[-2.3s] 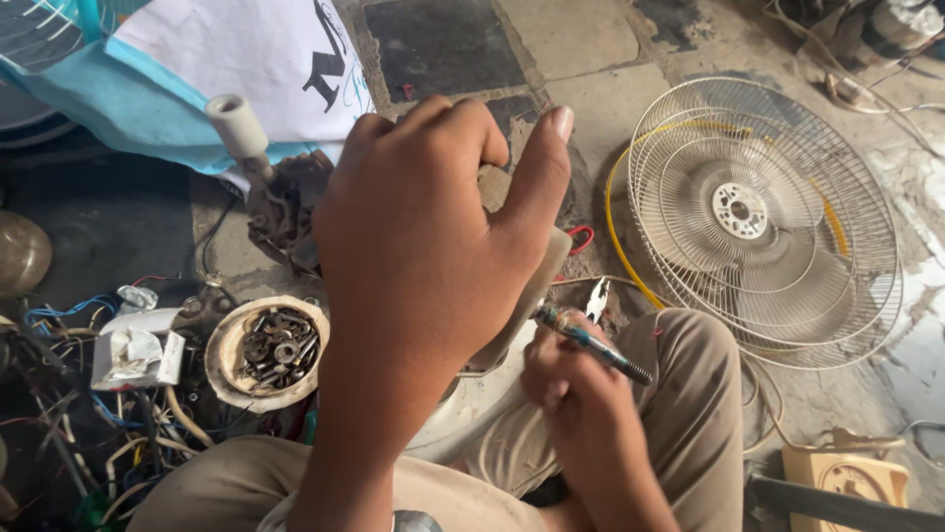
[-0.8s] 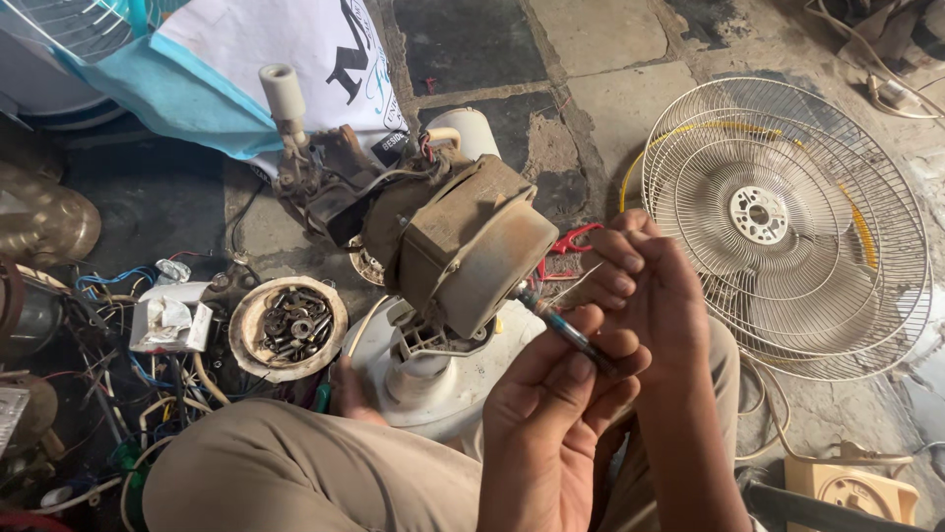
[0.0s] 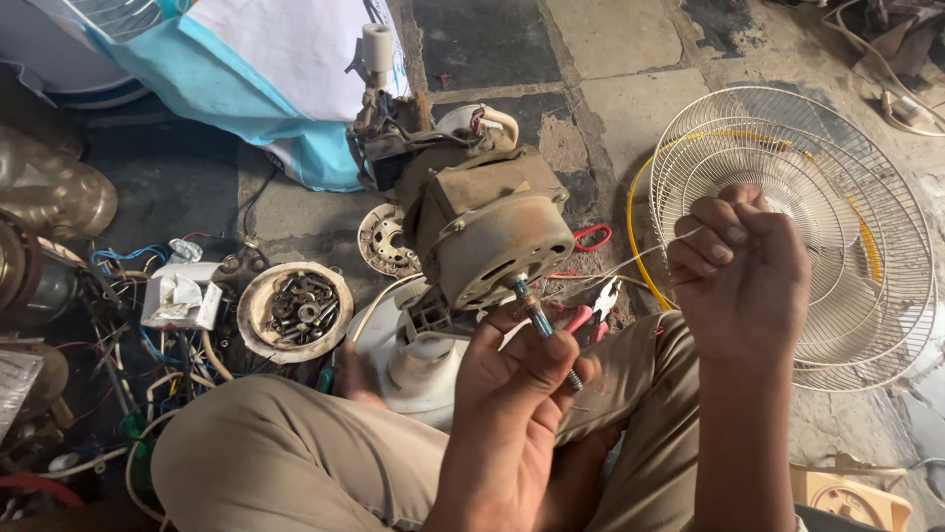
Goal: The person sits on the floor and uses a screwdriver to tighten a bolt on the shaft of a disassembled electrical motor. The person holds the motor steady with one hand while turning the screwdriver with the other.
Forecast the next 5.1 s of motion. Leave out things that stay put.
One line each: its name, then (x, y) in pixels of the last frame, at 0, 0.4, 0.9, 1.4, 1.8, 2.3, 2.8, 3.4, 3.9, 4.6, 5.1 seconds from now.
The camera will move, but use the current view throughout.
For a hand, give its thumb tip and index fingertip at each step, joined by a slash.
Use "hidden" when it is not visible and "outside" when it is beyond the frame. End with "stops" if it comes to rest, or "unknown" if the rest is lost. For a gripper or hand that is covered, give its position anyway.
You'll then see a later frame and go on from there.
dusty fan motor with metal shaft: (472, 214) (466, 215) (470, 214) (474, 216) (471, 216) (476, 217) (478, 213) (484, 192) (453, 216) (422, 228) (417, 221)
thin tangled thread: (628, 263) (643, 260) (698, 255) (829, 217) hidden hidden hidden hidden hidden hidden hidden
left hand: (555, 338)/(548, 307) (549, 343)/(544, 300) (547, 345)/(539, 304) (551, 362)/(549, 315) (492, 355)/(539, 328) (502, 324)/(530, 310) (397, 347)/(412, 358) (520, 273)/(516, 211) (572, 198)/(557, 204) (537, 213)/(519, 231) (518, 178)/(502, 201)
right hand: (750, 212)/(747, 217) (811, 203)/(811, 213) (895, 199)/(897, 217) (911, 220)/(915, 257) outside (584, 272)/(580, 228) (600, 287)/(589, 266) (526, 301)/(487, 331) (625, 404)/(584, 433) (543, 338)/(554, 323) (727, 381)/(714, 337)

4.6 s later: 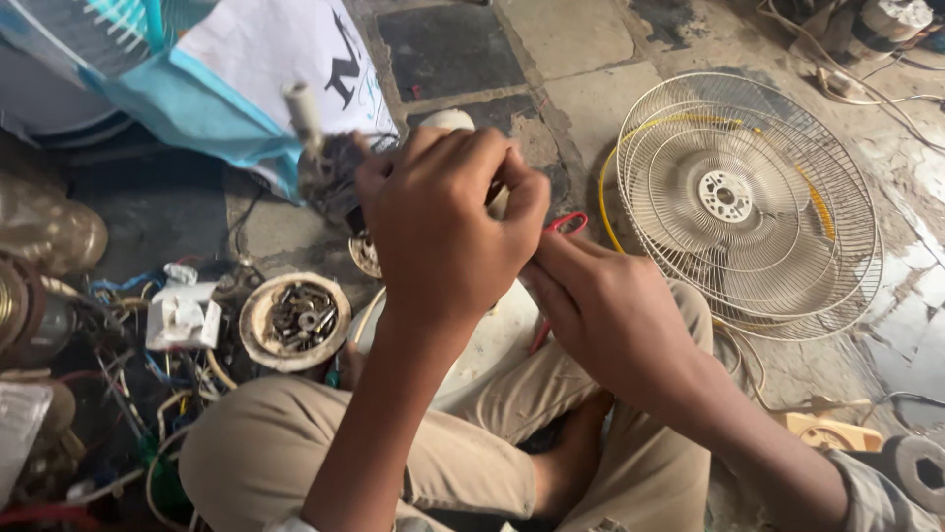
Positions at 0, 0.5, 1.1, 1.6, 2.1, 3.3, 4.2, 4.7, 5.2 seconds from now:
left hand: (524, 169)/(511, 185) (505, 145)/(494, 166) (506, 149)/(497, 171) (501, 152)/(494, 161) (513, 157)/(492, 159) (523, 157)/(509, 160) (530, 151)/(513, 154) (531, 151)/(515, 152) (528, 152)/(510, 160)
right hand: (541, 281)/(548, 269) (703, 310)/(688, 278) (548, 266)/(543, 261) (693, 313)/(674, 287) (628, 281)/(616, 245) (607, 304)/(596, 290) (606, 338)/(607, 330) (687, 149)/(683, 145) (620, 253)/(612, 233)

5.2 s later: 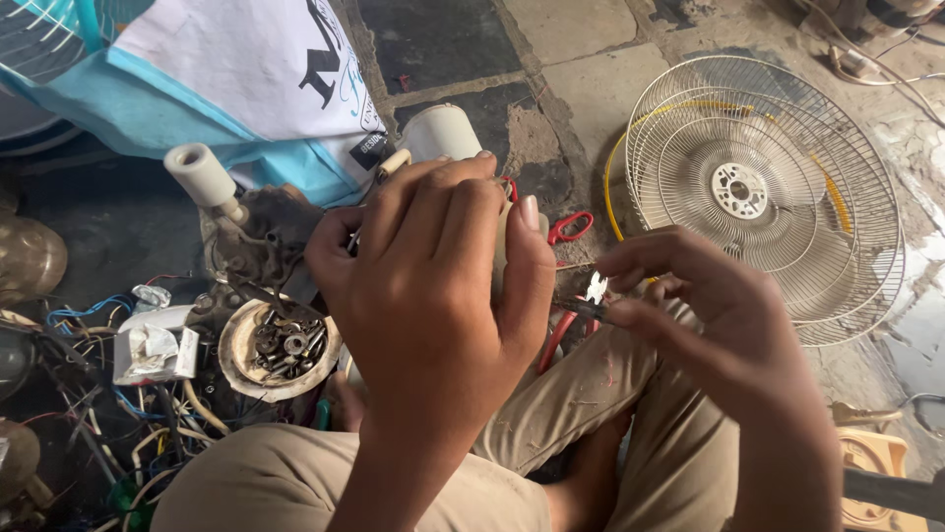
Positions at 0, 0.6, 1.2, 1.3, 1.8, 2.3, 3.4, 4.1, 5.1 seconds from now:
dusty fan motor with metal shaft: (399, 259) (397, 260) (406, 260) (400, 255) (404, 254) (401, 252) (406, 257) (429, 258) (436, 258)
left hand: (523, 209)/(499, 217) (533, 207)/(508, 219) (531, 209)/(510, 203) (529, 207)/(505, 211) (532, 210)/(511, 210) (534, 211)/(508, 213) (534, 225)/(512, 220) (621, 319)/(597, 318) (608, 321)/(571, 294)
right hand: (637, 308)/(626, 281) (617, 325)/(626, 320) (684, 214)/(704, 220) (688, 263)/(697, 251) (601, 300)/(612, 273) (562, 372)/(558, 359) (742, 191)/(719, 206) (690, 192)/(670, 201) (717, 181)/(694, 178)

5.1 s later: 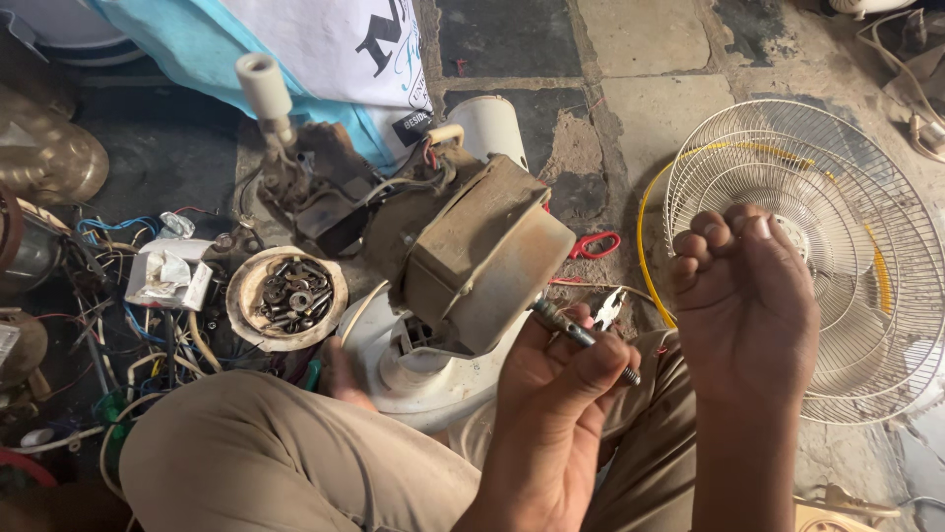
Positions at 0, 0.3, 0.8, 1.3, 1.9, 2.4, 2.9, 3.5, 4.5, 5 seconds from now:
dusty fan motor with metal shaft: (450, 244) (463, 236) (470, 231) (471, 233) (472, 239) (494, 249) (482, 242) stops
left hand: (612, 350)/(581, 312) (567, 370)/(577, 306) (561, 367)/(578, 301) (513, 352)/(581, 325) (558, 406)/(601, 414) (603, 519)/outside (505, 436)/(519, 452) (565, 398)/(571, 374) (570, 421)/(590, 383) (568, 409)/(581, 387)
right hand: (762, 231)/(739, 222) (796, 219)/(772, 230) (869, 217)/(853, 222) (671, 255)/(674, 220) (619, 312)/(604, 288) (573, 354)/(549, 395) (646, 361)/(625, 390) (679, 301)/(645, 305) (583, 345)/(583, 346) (589, 333)/(583, 339)

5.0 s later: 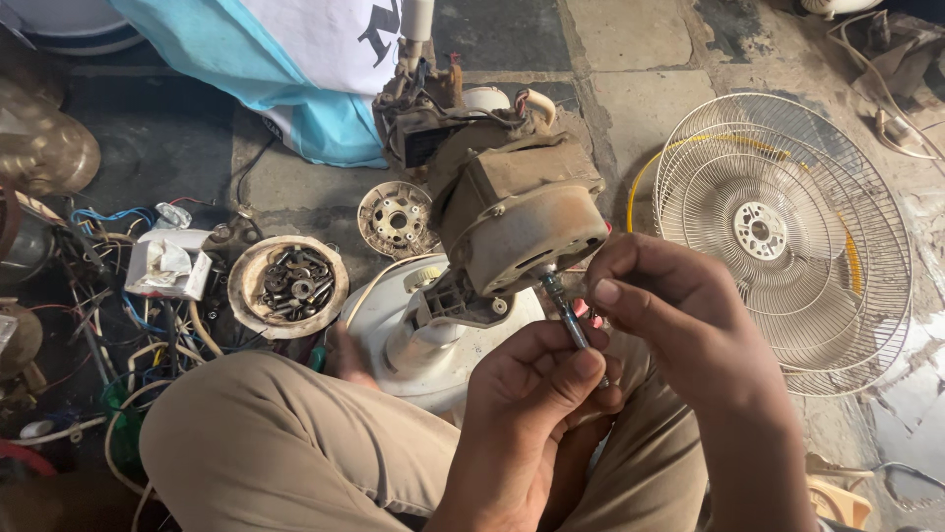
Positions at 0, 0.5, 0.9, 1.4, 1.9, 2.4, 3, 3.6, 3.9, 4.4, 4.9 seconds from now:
left hand: (589, 357)/(598, 340) (583, 358)/(600, 335) (586, 363)/(601, 346) (598, 361)/(590, 350) (581, 359)/(604, 338) (579, 368)/(594, 346) (590, 364)/(610, 345) (591, 372)/(599, 349) (602, 373)/(598, 350) (606, 365)/(594, 353) (610, 373)/(594, 359)
right hand: (605, 289)/(598, 297) (617, 287)/(604, 296) (664, 284)/(650, 289) (681, 276)/(666, 278) (716, 256)/(693, 267) (604, 322)/(598, 281) (623, 308)/(621, 312) (601, 302)/(595, 306) (606, 307)/(599, 313) (630, 305)/(622, 301) (599, 308)/(597, 297)

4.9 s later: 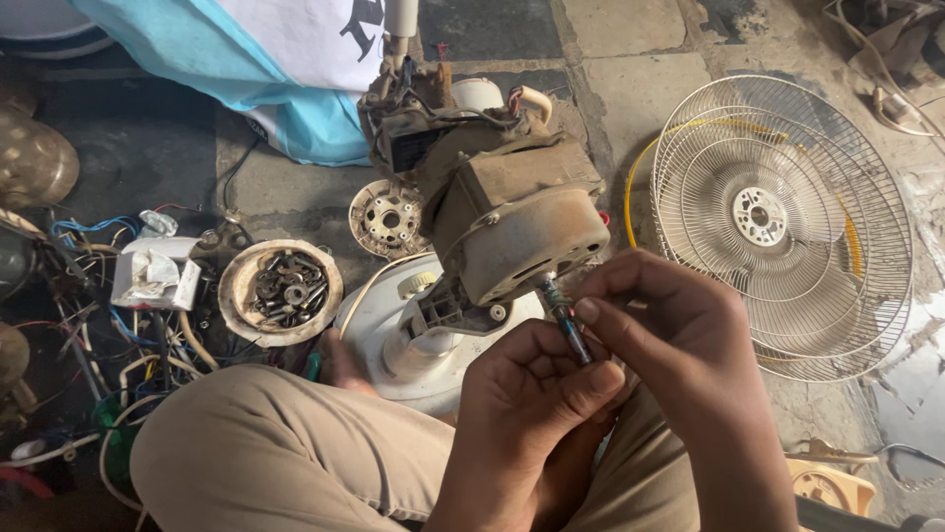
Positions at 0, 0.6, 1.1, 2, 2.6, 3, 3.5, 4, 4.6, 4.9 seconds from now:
dusty fan motor with metal shaft: (502, 199) (506, 196) (501, 197) (504, 201) (506, 199) (503, 194) (496, 192) (484, 205) (474, 204) (474, 204)
left hand: (602, 376)/(585, 361) (585, 378)/(606, 352) (582, 366)/(605, 331) (570, 367)/(599, 335) (604, 371)/(605, 345) (592, 369)/(600, 337) (559, 361)/(561, 341) (510, 334)/(516, 293) (469, 347)/(444, 336) (262, 348)/(221, 403)
right hand: (589, 308)/(587, 296) (607, 314)/(608, 308) (655, 372)/(658, 360) (596, 305)/(606, 305) (598, 296)/(593, 304) (631, 279)/(605, 293) (837, 280)/(850, 292) (551, 314)/(547, 288) (828, 251)/(843, 313) (613, 307)/(628, 272)

